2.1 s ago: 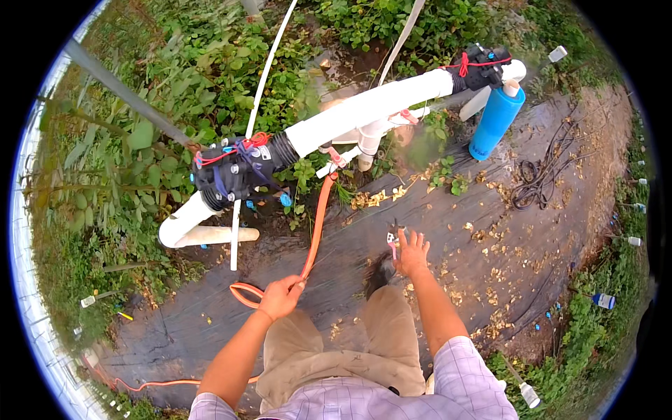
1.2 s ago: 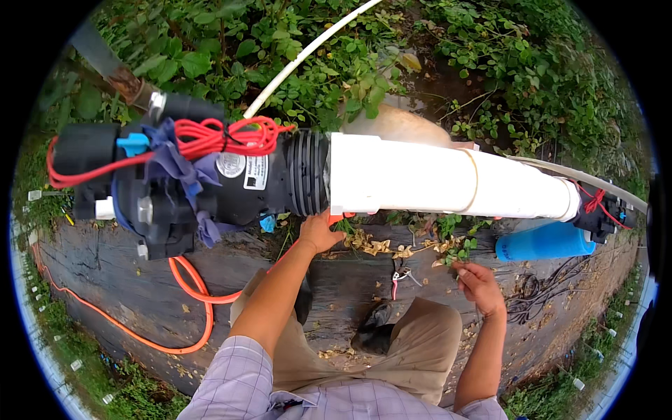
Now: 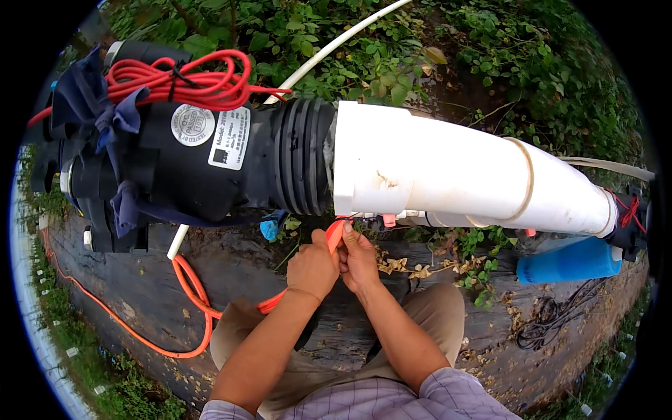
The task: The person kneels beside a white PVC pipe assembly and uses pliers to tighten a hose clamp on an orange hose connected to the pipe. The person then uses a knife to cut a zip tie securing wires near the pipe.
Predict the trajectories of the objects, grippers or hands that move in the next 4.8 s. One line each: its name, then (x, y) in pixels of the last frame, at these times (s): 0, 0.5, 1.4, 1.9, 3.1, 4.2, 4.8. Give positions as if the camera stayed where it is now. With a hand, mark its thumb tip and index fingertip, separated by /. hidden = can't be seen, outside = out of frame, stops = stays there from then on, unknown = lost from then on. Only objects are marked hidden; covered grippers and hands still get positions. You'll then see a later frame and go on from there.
orange hose: (215, 313) (227, 307) (208, 314) (199, 312) (192, 292) (204, 307) (213, 310)
thin metal tie wire: (342, 250) (353, 239) hidden hidden hidden hidden (452, 289)
left hand: (334, 250)/(317, 246) (315, 214)/(312, 212) (335, 202)/(330, 174) (314, 215)/(312, 188) (320, 222)/(320, 196) (363, 216)/(358, 202) (353, 221)/(355, 201)
right hand: (349, 223)/(340, 236) (362, 236)/(348, 240) (430, 234)/(424, 234) (438, 238)/(439, 215) (439, 230)/(443, 211) (438, 237)/(443, 229) (464, 318)/(465, 307)

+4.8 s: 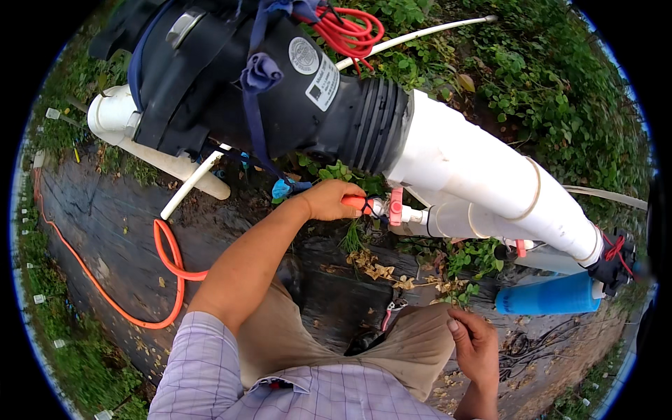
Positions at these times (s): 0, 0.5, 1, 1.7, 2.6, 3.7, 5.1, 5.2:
thin metal tie wire: (443, 294) (446, 314) (432, 313) (403, 313) (419, 305) (409, 268) (376, 207) (375, 208)
left hand: (357, 216)/(362, 198) (358, 217)/(362, 199) (370, 212)/(370, 200) (371, 197)/(371, 193) (360, 200)/(364, 191) (364, 219)/(367, 201) (344, 208)/(351, 196) (347, 218)/(353, 208)
right hand: (451, 323)/(453, 313) (471, 350)/(463, 344) (437, 351)/(443, 335) (398, 340)/(405, 326) (422, 349)/(426, 333) (417, 325)/(423, 310) (383, 200)/(383, 207) (383, 195)/(384, 206)

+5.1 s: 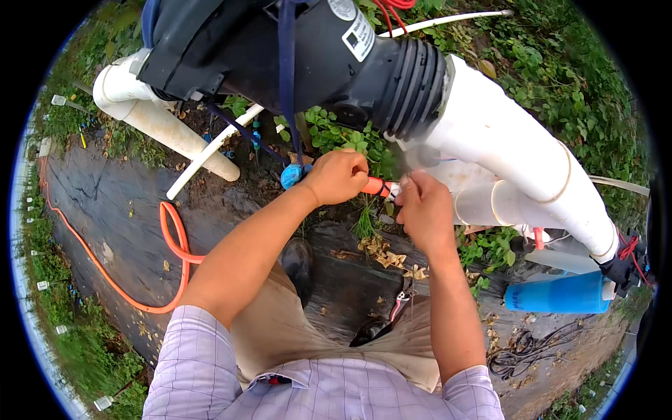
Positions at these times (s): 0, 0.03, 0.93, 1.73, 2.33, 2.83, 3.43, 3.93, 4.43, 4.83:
orange hose: (196, 259) (196, 260) (213, 256) stops
thin metal tie wire: (390, 190) (388, 191) (380, 196) (373, 203) (371, 202) (372, 200) (372, 198) (371, 197) (372, 203) (376, 196)
left hand: (355, 190)/(363, 178) (359, 201)/(364, 191) (377, 195)/(377, 192) (365, 203)/(368, 205) (366, 212)/(366, 215) (381, 210)/(386, 215) (388, 204)/(389, 204) (394, 201)/(386, 199) (377, 245)/(377, 235) (364, 180)/(362, 158)
right hand: (397, 182)/(397, 190) (398, 177)/(398, 188) (376, 200)/(376, 207) (367, 215)/(367, 212) (362, 213)/(365, 211) (349, 207)/(352, 207) (349, 195)/(337, 197) (361, 202)/(341, 197) (382, 244)/(374, 246) (419, 265)/(418, 270)

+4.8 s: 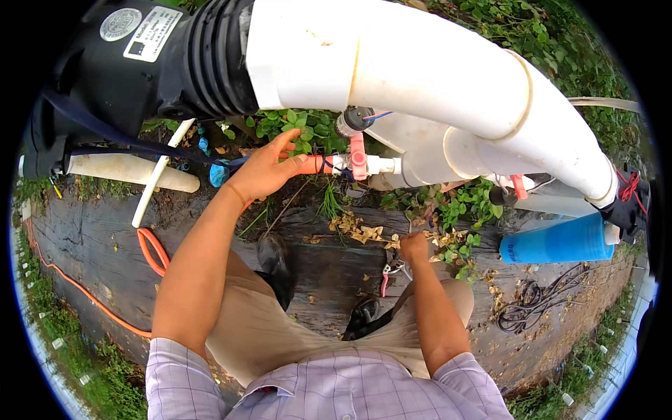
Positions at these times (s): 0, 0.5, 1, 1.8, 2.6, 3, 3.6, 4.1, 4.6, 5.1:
pliers with pink and grey handles: (391, 271) (391, 271) (391, 271) (391, 271) (381, 267) (228, 416) hidden (179, 343) (141, 269) (125, 256)
thin metal tie wire: (318, 174) (313, 175) (319, 177) (335, 189) (316, 175) (316, 175) (316, 175) (319, 174) stops
left hand: (299, 162)/(295, 139) (278, 171)/(274, 191) (306, 188)/(293, 204) (316, 187)/(308, 199) (300, 197)/(291, 191) (331, 250)/(333, 221) (329, 213)/(330, 217) (300, 213)/(285, 174) (292, 207)/(291, 173) (289, 208)/(284, 179)
right hand: (394, 234)/(394, 238) (337, 197)/(342, 184) (328, 187)/(330, 188) (373, 244)/(380, 243) (379, 270)/(393, 259) (353, 255)/(345, 245) (323, 254)/(337, 213) (326, 244)/(337, 219) (313, 231)/(339, 203) (309, 229)/(336, 204)

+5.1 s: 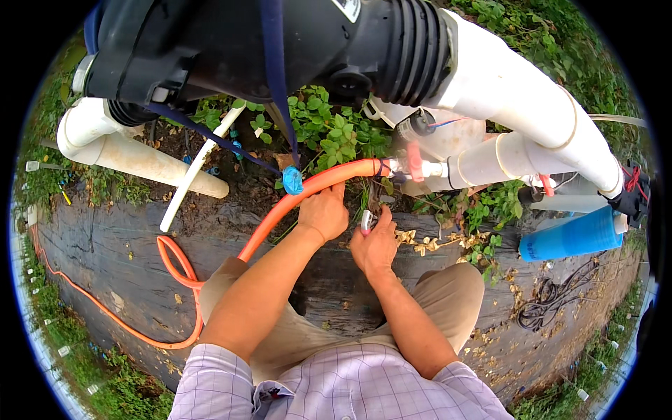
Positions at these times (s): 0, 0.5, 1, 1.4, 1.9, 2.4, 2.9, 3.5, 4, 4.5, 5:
pliers with pink and grey handles: (369, 215) (365, 214) (366, 214) (365, 215) (365, 214) (365, 214) (365, 212) (376, 222) (379, 249) (379, 224) (380, 219)
left hand: (341, 209)/(336, 180) (342, 210)/(334, 193) (344, 209)/(335, 199) (339, 200)/(334, 202) (338, 201)/(335, 202) (339, 200)/(334, 203) (338, 201)/(336, 202) (364, 211)/(361, 218) (381, 208)/(372, 213) (368, 201)/(355, 206) (393, 186)/(395, 187)
right hand: (360, 230)/(387, 206) (356, 223)/(382, 204) (354, 219)/(376, 203) (355, 214)/(377, 200) (355, 216)/(383, 200) (354, 215)/(384, 200) (354, 220)/(380, 200) (354, 227)/(352, 228) (370, 229)/(365, 230) (376, 227)/(363, 228) (377, 216)/(354, 229)

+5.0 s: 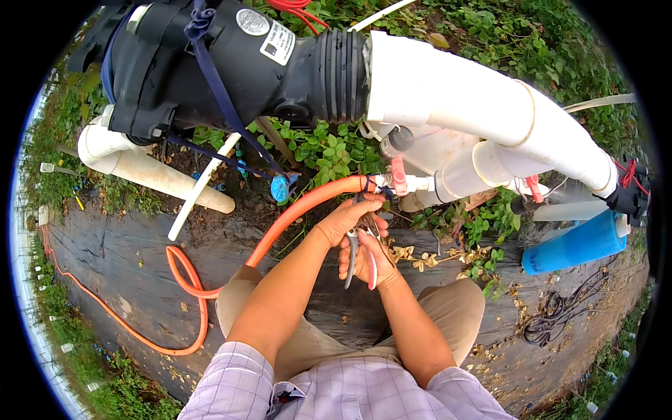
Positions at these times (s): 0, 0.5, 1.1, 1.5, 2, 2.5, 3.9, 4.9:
pliers with pink and grey handles: (364, 232) (369, 233) (379, 235) (378, 233) (386, 235) (377, 275) (366, 236) (363, 237)
left hand: (379, 202)/(384, 203) (380, 197)/(380, 204) (389, 202)/(380, 204) (390, 202)/(378, 205) (390, 199)/(385, 202) (375, 209)/(356, 203) (372, 215)/(360, 207) (380, 206)/(374, 213)
right hand: (365, 231)/(344, 243) (356, 256)/(366, 248) (367, 255)/(379, 250) (375, 258)/(403, 227) (383, 252)/(399, 230) (352, 247)/(347, 244) (360, 247)/(352, 251) (343, 258)/(370, 246)

